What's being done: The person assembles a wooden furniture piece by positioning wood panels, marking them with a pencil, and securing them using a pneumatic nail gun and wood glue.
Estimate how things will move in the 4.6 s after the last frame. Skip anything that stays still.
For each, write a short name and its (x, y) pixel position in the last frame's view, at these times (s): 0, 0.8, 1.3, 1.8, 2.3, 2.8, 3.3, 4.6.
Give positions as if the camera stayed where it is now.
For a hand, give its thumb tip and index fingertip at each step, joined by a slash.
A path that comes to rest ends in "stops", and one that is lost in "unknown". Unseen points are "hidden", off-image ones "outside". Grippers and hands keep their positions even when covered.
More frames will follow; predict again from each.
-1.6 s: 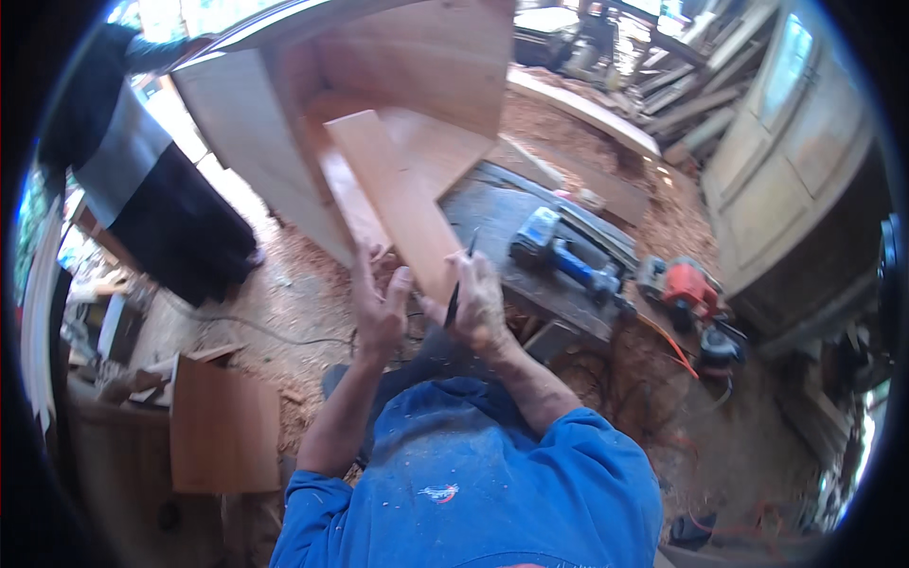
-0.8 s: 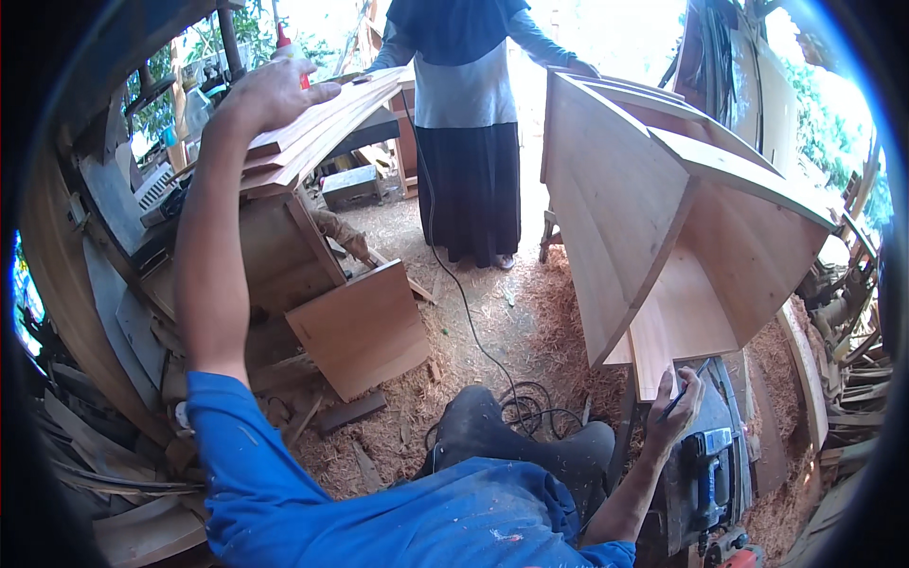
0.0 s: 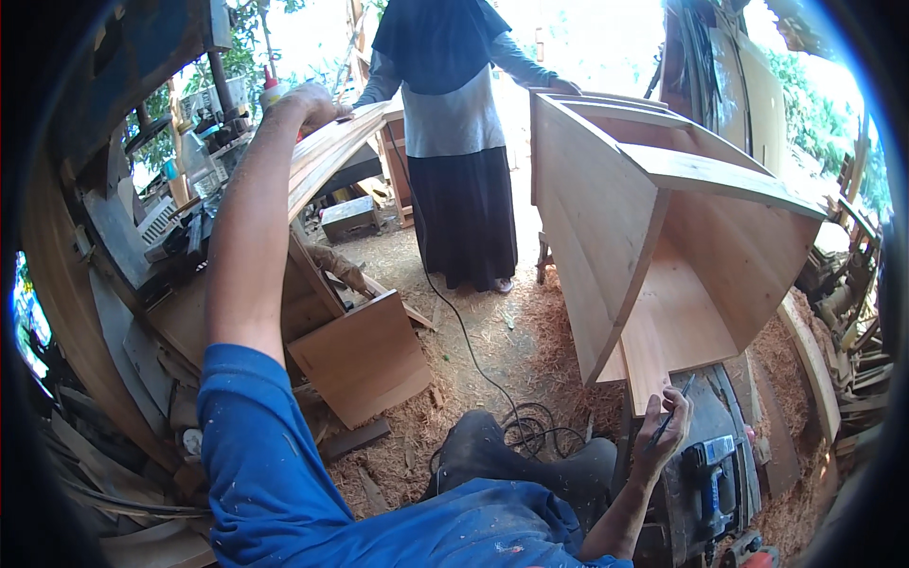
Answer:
black pen: (662, 426) (665, 453) (667, 487) (635, 494) (592, 458) (583, 449) (594, 396) (622, 320)
long wooden trim plank: (335, 141) (335, 141) (335, 141) (335, 141) (335, 141) (328, 138) (433, 93) (626, 231)
left hand: (351, 113)/(319, 107) (365, 86)/(357, 74) (695, 367)/(699, 353) (693, 361)/(690, 336) (394, 145)/(357, 122) (317, 167)/(289, 128) (422, 251)/(352, 172) (294, 162)/(264, 143)
right hand: (660, 400)/(668, 394) (655, 436)/(666, 431) (656, 470)/(668, 466) (621, 481)/(632, 476) (575, 452)/(579, 445) (567, 442)/(573, 431) (567, 381)/(580, 352) (587, 319)/(625, 208)

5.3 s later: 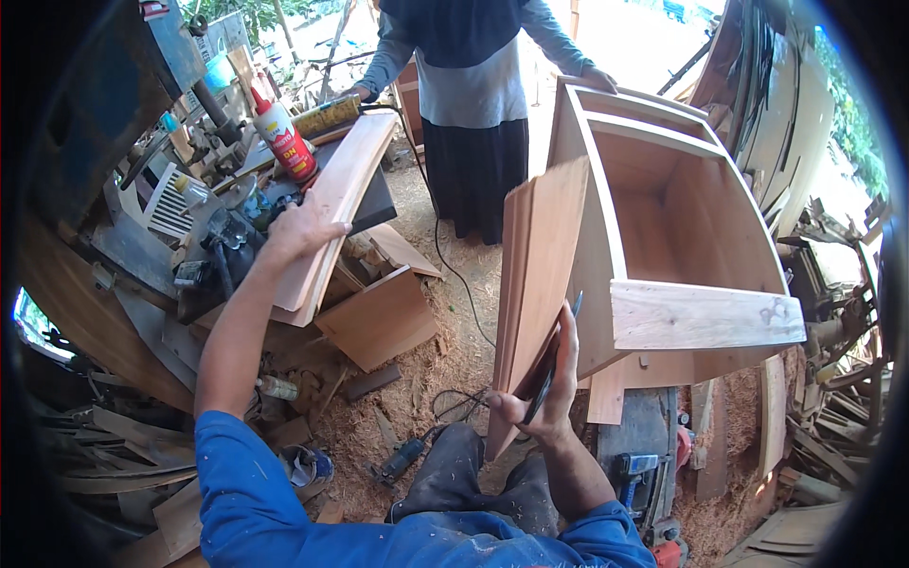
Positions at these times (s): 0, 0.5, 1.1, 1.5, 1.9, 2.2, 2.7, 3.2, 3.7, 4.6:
black pen: (551, 364) (533, 367) (436, 269) (397, 229) (365, 196) (354, 201) (439, 189) (426, 204) (412, 200) (406, 228)
long wooden trim plank: (537, 284) (510, 334) (375, 226) (366, 212) (348, 223) (334, 231) (404, 205) (387, 217) (368, 253) (368, 233)
long wooden trim plank: (335, 199) (233, 241) (364, 226) (341, 212) (229, 160) (225, 178) (243, 192) (275, 169) (299, 137) (294, 257)
left hand: (345, 230)/(304, 192) (249, 319)/(228, 278) (350, 263)/(348, 232) (328, 232)/(333, 217) (162, 196)/(232, 215) (157, 235)/(219, 243) (213, 255)/(239, 229) (263, 240)/(265, 196) (255, 245)/(242, 154) (275, 212)/(281, 193)
right hand: (489, 399)/(571, 306) (472, 356)/(546, 308) (388, 176)/(365, 191) (392, 160)/(366, 181) (328, 184)/(385, 189) (340, 208)/(371, 185) (427, 179)/(436, 175) (418, 186)/(433, 192) (390, 185)/(380, 191) (365, 232)/(372, 234)

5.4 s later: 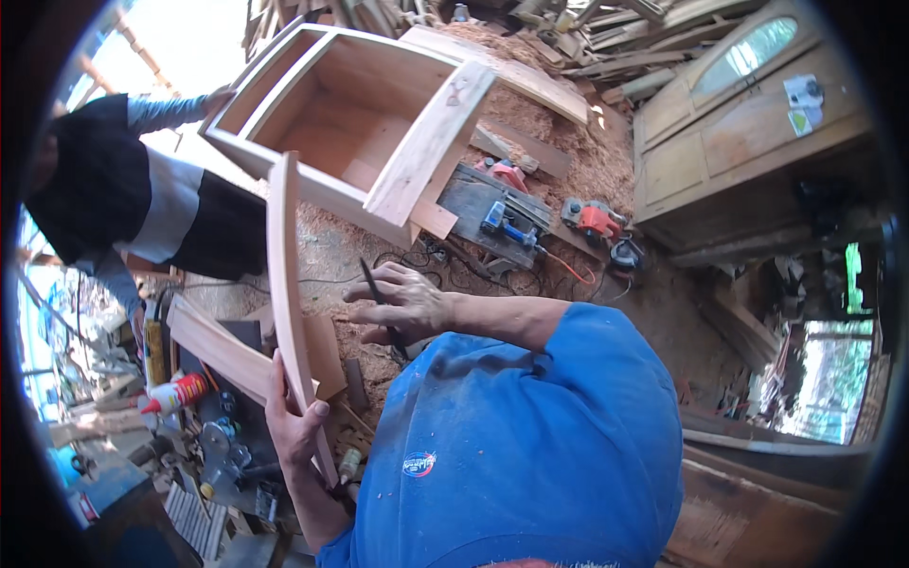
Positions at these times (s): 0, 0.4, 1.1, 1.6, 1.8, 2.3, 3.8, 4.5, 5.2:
black pen: (382, 307) (525, 253) (557, 152) (494, 130) (480, 130) (475, 125) (483, 105) (469, 99) (478, 97)
long wooden trim plank: (287, 312) (518, 242) (541, 113) (481, 98) (466, 97) (468, 97) (485, 98) stops
left hand: (329, 405)/(282, 351) (509, 287)/(472, 248) (487, 73)/(480, 60) (499, 93)/(471, 63) (493, 96)/(464, 65) (484, 89)/(466, 65) (483, 81)/(475, 72) (500, 70)/(479, 68) (501, 74)/(467, 63)
right hand: (360, 336)/(346, 318) (525, 262)/(520, 248) (551, 153)/(556, 146) (492, 133)/(490, 126) (478, 132)/(477, 123) (474, 127)/(470, 115) (473, 107)/(481, 93) (461, 100)/(475, 83) (466, 98)/(484, 83)

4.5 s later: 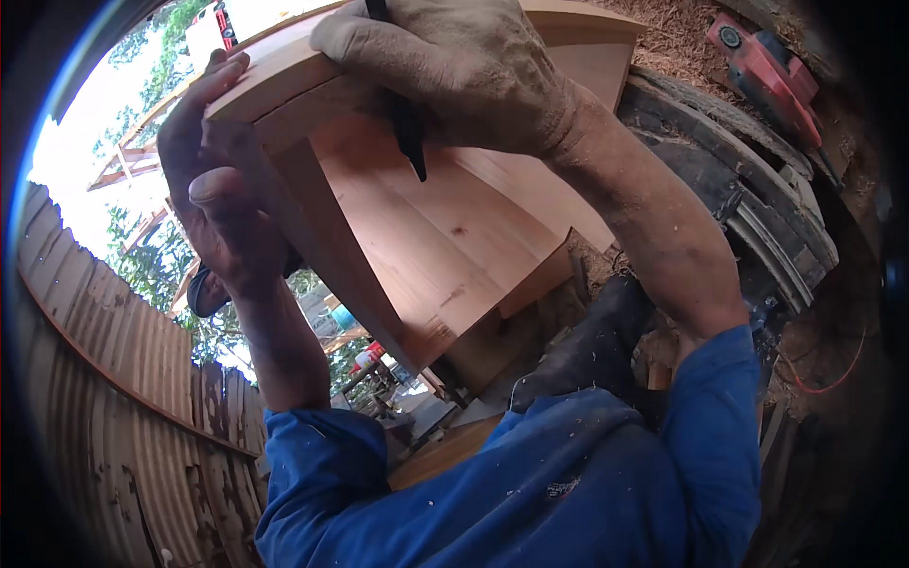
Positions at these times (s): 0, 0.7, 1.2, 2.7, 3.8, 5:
black pen: (393, 78) (398, 53) (410, 37) (430, 43) (443, 40) (397, 47)
long wooden trim plank: (433, 35) (425, 33) (423, 27) (412, 25) (403, 19) (518, 2)
left hand: (181, 198)/(236, 76) (195, 270)/(231, 83) (231, 248)/(241, 84) (313, 146)/(258, 72) (305, 120)/(245, 68) (315, 133)/(299, 25)
right hand: (382, 96)/(326, 52) (374, 99)/(324, 44) (363, 99)/(340, 50) (396, 98)/(345, 36) (401, 92)/(352, 31) (361, 66)/(344, 48)

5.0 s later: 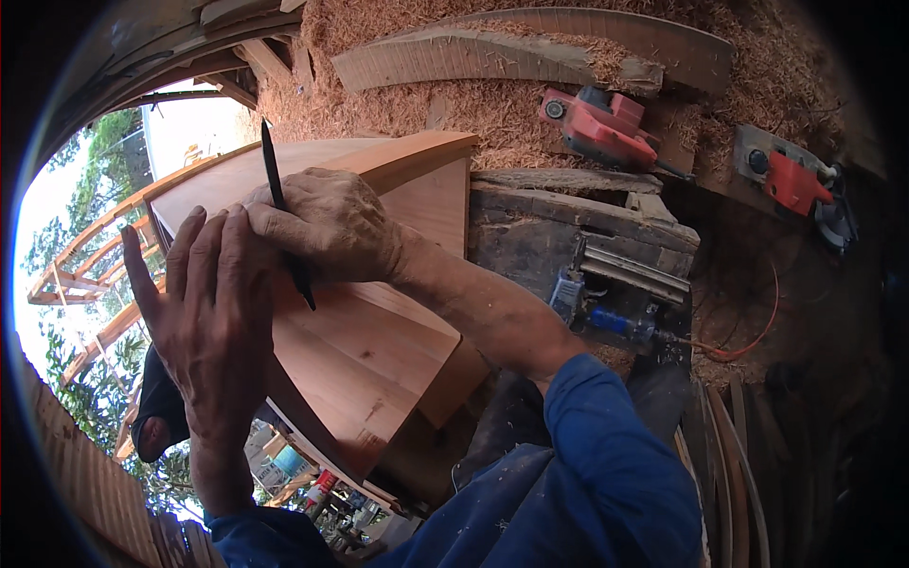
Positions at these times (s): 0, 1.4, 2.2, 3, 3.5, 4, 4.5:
black pen: (287, 216) (481, 146) hidden (434, 174) (416, 150) (452, 177) hidden
long wooden trim plank: (355, 170) (332, 194) (347, 190) (332, 185) (343, 176) (340, 169) (344, 177)
left hand: (243, 281)/(230, 209) (242, 281)/(236, 229) (281, 275)/(265, 230) (252, 273)/(247, 223) (373, 189)/(370, 169) (378, 192)/(398, 153) (382, 196)/(393, 161)
right hand: (266, 232)/(255, 220) (461, 161)/(453, 139) (483, 150)/(477, 137) (415, 187)/(408, 151) (400, 177)/(393, 158) (434, 180)/(439, 145) (507, 138)/(505, 100)

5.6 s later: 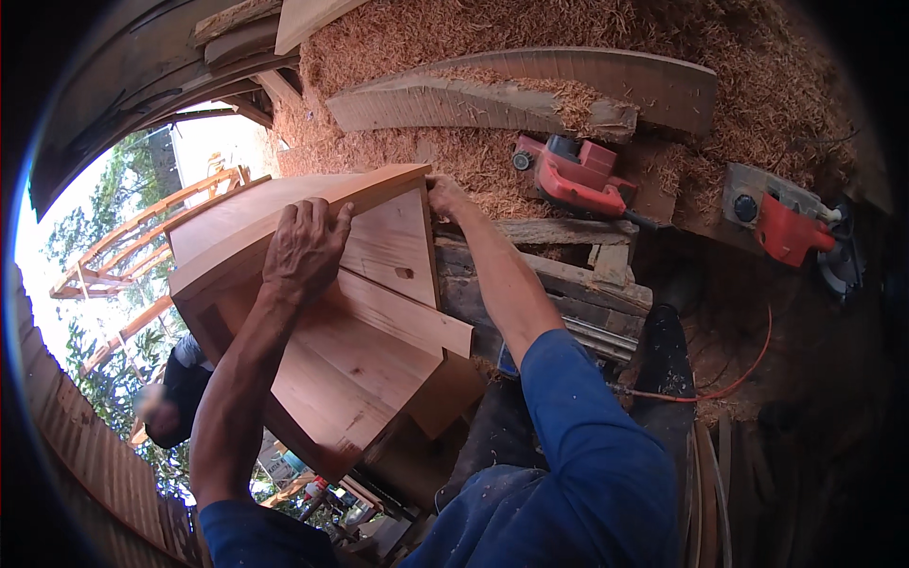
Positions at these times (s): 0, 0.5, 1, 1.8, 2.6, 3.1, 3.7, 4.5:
left hand: (329, 234)/(344, 203) (333, 227)/(347, 197) (334, 228)/(346, 197) (353, 225)/(353, 203) (351, 226)/(355, 199) (347, 223)/(365, 190) (346, 225)/(361, 194) (356, 224)/(363, 193)
right hand: (420, 198)/(414, 188) (444, 167)/(438, 152) (428, 170)/(422, 159) (435, 168)/(430, 159) (435, 167)/(430, 159) (428, 170)/(423, 161) (423, 174)/(418, 165) (421, 201)/(416, 196)

